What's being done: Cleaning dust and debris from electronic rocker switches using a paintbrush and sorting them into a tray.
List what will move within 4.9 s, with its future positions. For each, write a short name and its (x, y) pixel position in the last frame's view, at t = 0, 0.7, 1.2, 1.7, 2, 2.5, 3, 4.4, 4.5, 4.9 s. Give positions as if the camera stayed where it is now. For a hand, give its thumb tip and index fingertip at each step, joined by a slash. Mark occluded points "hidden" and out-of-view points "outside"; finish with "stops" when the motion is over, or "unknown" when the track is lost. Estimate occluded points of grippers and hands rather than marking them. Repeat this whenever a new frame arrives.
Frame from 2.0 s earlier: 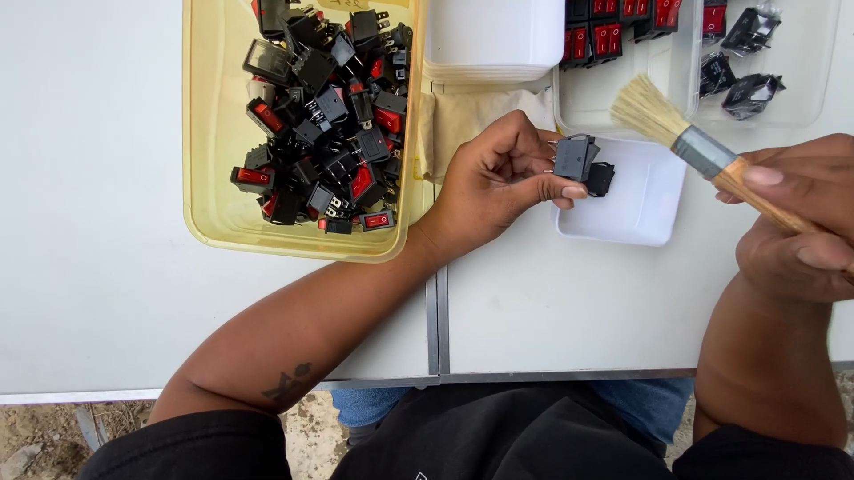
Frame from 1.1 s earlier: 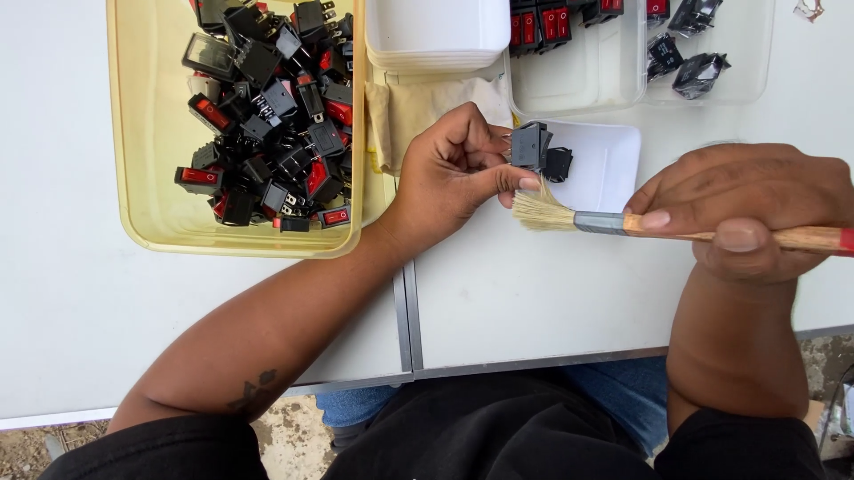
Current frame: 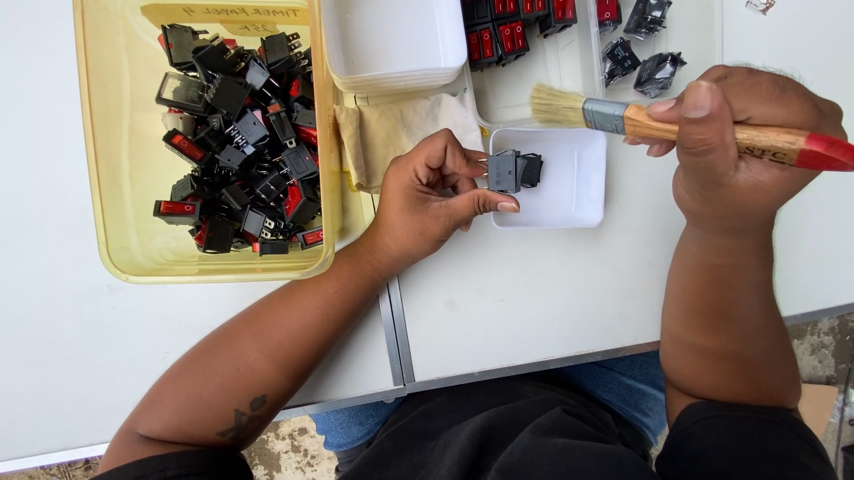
wooden paintbrush with red tip: (674, 127) (678, 170) (693, 190) (570, 218) (614, 190) (584, 212) (725, 156) (644, 204) (638, 206) (629, 207)
black rocker switch: (503, 172) (494, 157) (488, 149) (500, 179) (535, 162) (509, 194) (471, 157) (471, 143) stops
left hand: (512, 205)/(454, 186) (510, 193)/(450, 182) (506, 192)/(444, 180) (507, 217)/(459, 198) (495, 203)/(460, 161) (504, 194)/(490, 209) (455, 140)/(447, 178) (465, 149)/(444, 175) stops
right hand: (701, 81)/(667, 110) (718, 122)/(675, 158) (667, 141)/(675, 165) (506, 208)/(532, 186) (549, 180)/(567, 169) (524, 218)/(525, 196) (846, 204)/(719, 103) (726, 172)/(629, 183) (717, 171)/(627, 182) (705, 177)/(623, 178)

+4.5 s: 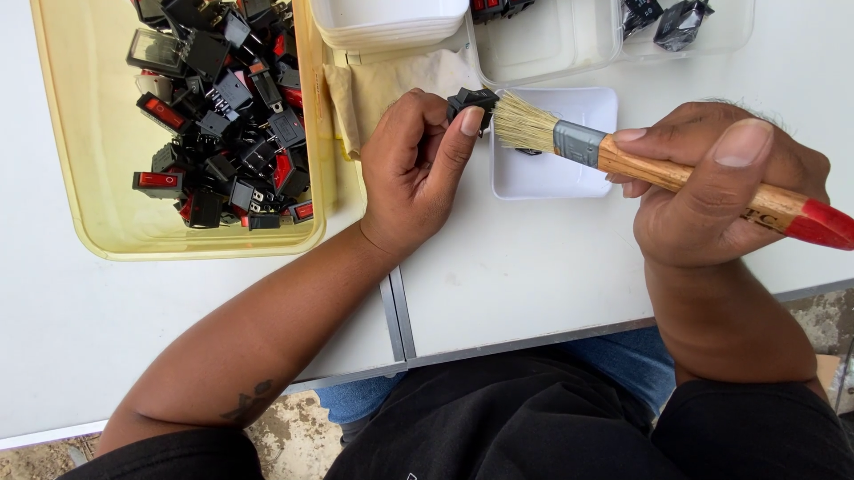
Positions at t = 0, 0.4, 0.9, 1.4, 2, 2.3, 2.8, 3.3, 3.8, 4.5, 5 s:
wooden paintbrush with red tip: (654, 171) (644, 172) (648, 168) (655, 166) (655, 172) (649, 173) (639, 180) (641, 174) (645, 171) (637, 188) (642, 182)
right hand: (749, 128)/(642, 145) (734, 135)/(638, 140) (745, 124)/(637, 140) (757, 119)/(644, 141) (752, 129)/(642, 147) (744, 129)/(642, 146) (729, 146)/(631, 147) (723, 136)/(634, 133) (731, 131)/(641, 137) (714, 154)/(631, 152) (728, 143)/(638, 153)

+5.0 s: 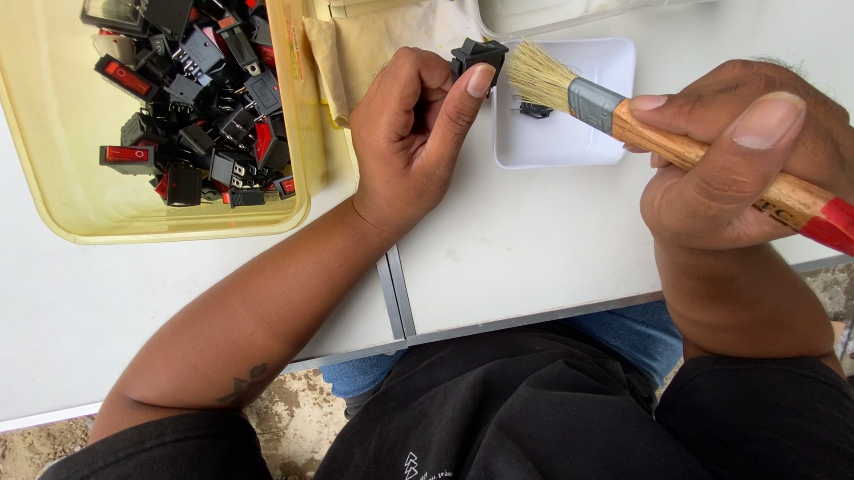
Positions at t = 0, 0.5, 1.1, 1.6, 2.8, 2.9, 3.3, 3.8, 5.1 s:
wooden paintbrush with red tip: (667, 145) (681, 126) (681, 125) (640, 148) (631, 157) (637, 159) (656, 150) (771, 20) (707, 28)
black rocker switch: (479, 60) (483, 59) (491, 63) (494, 70) (456, 30) (455, 28) (459, 29) (463, 35) (491, 56)
left hand: (480, 75)/(444, 111) (479, 78)/(451, 105) (490, 84)/(455, 112) (496, 86)/(456, 120) (445, 39)/(431, 77) (444, 37)/(429, 77) (450, 42)/(425, 80) (447, 48)/(434, 81) (474, 66)/(454, 99)
right hand: (777, 95)/(663, 111) (809, 58)/(676, 108) (815, 59)/(679, 102) (726, 96)/(636, 104) (690, 150)/(627, 130) (702, 147)/(637, 125) (745, 139)/(652, 111) outside/(731, 70) outside/(710, 65)

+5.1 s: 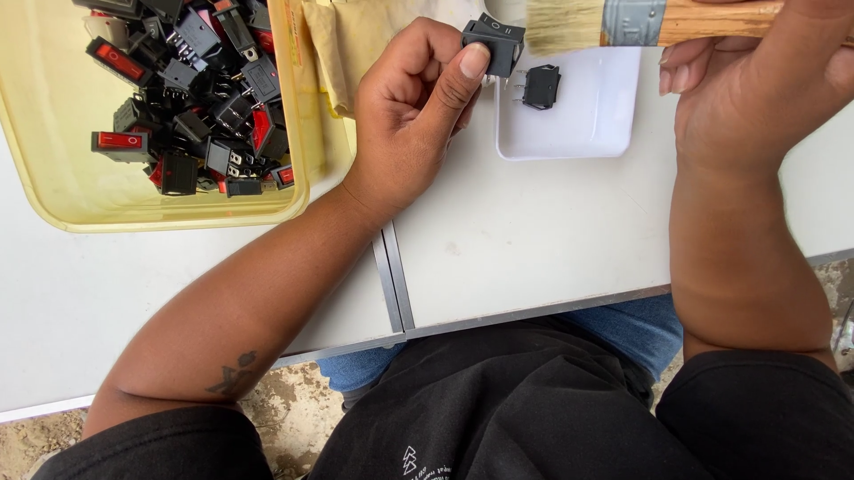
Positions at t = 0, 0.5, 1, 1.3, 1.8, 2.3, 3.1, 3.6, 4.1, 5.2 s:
wooden paintbrush with red tip: (714, 19) (710, 43) (691, 27) (673, 44) (660, 92) (701, 30) (684, 22) (668, 52) outside outside
black rocker switch: (494, 44) (486, 38) (475, 35) (477, 33) (464, 18) (459, 6) (457, 5) (459, 8) (470, 17) (469, 23)
left hand: (477, 54)/(455, 88) (474, 46)/(446, 84) (468, 39)/(440, 82) (464, 40)/(440, 80) (455, 24)/(431, 67) (444, 8)/(427, 61) (442, 8)/(429, 61) (443, 12)/(430, 64) (456, 26)/(429, 72) (459, 31)/(435, 78)
right hand: outside/(716, 57) outside/(700, 41) outside/(702, 59) (770, 9)/(666, 29) (776, 4)/(648, 77) outside/(673, 11) outside/(668, 6) outside/(645, 39) outside outside

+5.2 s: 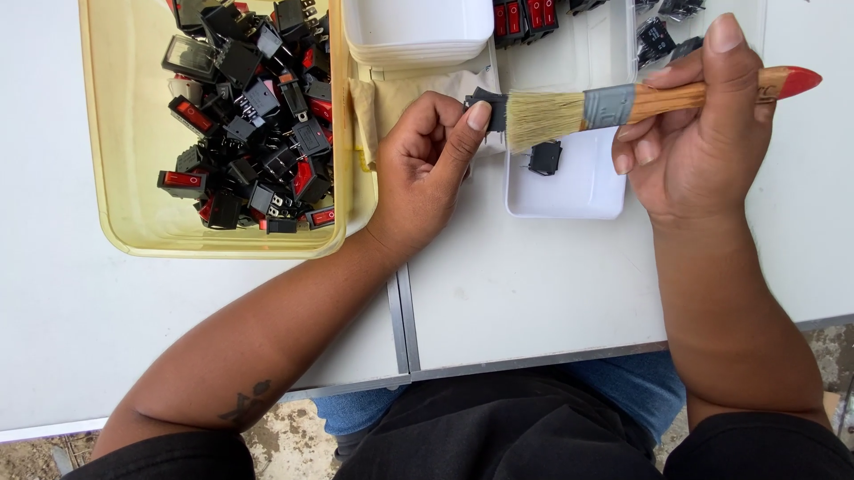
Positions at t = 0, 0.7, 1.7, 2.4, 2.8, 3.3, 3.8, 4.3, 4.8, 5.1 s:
wooden paintbrush with red tip: (667, 100) (681, 99) (575, 209) (593, 195) (741, 166) (764, 169) (679, 139) (675, 171) (659, 204) (624, 209)
black rocker switch: (487, 109) (494, 110) (512, 146) (516, 154) (508, 127) (522, 154) (519, 151) (505, 150) (522, 158) (525, 169)
left hand: (479, 115)/(456, 148) (483, 118)/(457, 150) (516, 165)/(476, 181) (519, 170)/(517, 156) (509, 149)/(467, 166) (528, 170)/(510, 165) (528, 164)/(480, 183) (515, 159)/(469, 182) (527, 176)/(498, 182) (533, 184)/(498, 188)
right hand: (730, 28)/(663, 95) (750, 48)/(671, 87) (496, 213)/(533, 123) (507, 170)/(528, 120) outside/(749, 117) (811, 153)/(770, 157) (726, 109)/(662, 116) (761, 171)/(661, 160) (614, 119)/(569, 140) (525, 194)/(540, 147)

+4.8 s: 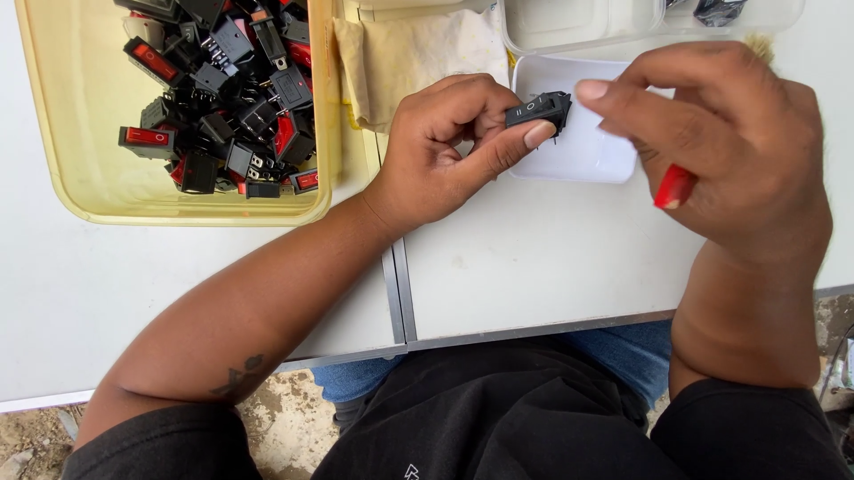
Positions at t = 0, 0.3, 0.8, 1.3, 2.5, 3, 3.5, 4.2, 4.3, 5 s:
wooden paintbrush with red tip: (687, 167) (648, 173) (648, 169) (802, 198) (705, 161) (692, 141) (692, 122) (720, 128) (695, 180) (695, 192)
black rocker switch: (535, 112) (537, 126) (533, 124) (515, 112) (514, 111) (503, 115) (520, 103) (533, 117) (531, 109) (537, 110)
left hand: (540, 134)/(506, 142) (546, 143)/(505, 148) (542, 143)/(516, 150) (530, 121)/(480, 146) (521, 127)/(489, 136) (503, 116)/(483, 134) (532, 117)/(490, 136) (520, 127)/(513, 115) stops
right hand: (642, 67)/(589, 91) (535, 155)/(556, 100) (518, 145)/(552, 110) (808, 220)/(806, 147) (830, 141)/(713, 147) (826, 109)/(688, 124) (773, 120)/(688, 104) (823, 101)/(712, 108) (811, 184)/(700, 166) (782, 174)/(687, 175)

